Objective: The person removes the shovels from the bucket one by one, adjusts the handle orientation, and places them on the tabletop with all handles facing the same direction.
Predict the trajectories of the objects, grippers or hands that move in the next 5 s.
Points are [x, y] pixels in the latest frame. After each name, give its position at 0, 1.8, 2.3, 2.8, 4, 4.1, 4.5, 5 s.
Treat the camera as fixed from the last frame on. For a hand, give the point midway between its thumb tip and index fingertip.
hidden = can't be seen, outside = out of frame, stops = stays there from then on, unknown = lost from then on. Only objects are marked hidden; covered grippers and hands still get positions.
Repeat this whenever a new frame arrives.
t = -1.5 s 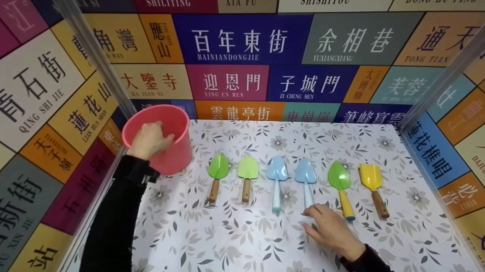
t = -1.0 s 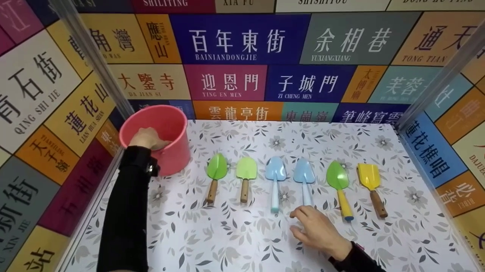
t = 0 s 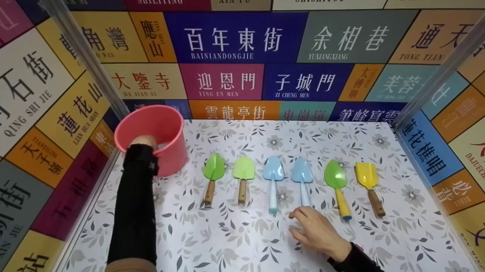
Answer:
light blue shovel: [161, 146] hidden hidden hidden [151, 145] [148, 143] [142, 141] [150, 135]
right hand: [295, 219] [296, 219] [296, 219] [297, 219] [301, 218] [302, 217] [303, 216] [304, 208]

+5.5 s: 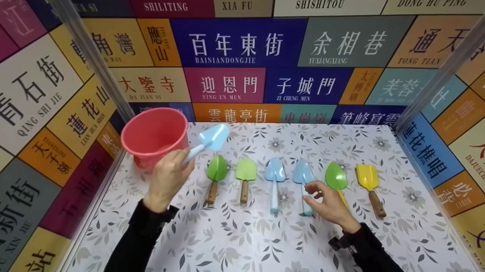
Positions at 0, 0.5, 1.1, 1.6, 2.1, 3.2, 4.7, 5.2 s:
light blue shovel: [203, 146] [252, 166] [278, 184] [281, 186] [282, 187] [281, 185] [277, 181] [223, 171]
left hand: [196, 151] [242, 173] [268, 188] [271, 191] [271, 193] [274, 192] [266, 189] [221, 184]
right hand: [309, 189] [305, 177] [301, 171] [299, 171] [301, 172] [301, 169] [304, 170] [321, 184]

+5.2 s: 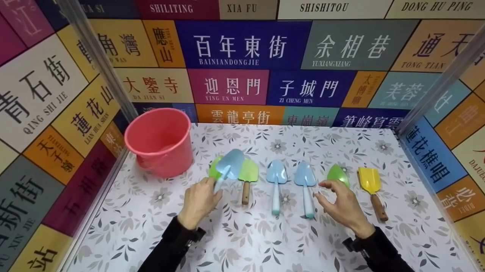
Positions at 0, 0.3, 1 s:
light blue shovel: [225, 172] [200, 174] [186, 192]
left hand: [222, 184] [202, 189] [190, 200]
right hand: [323, 186] [334, 194] [345, 206]

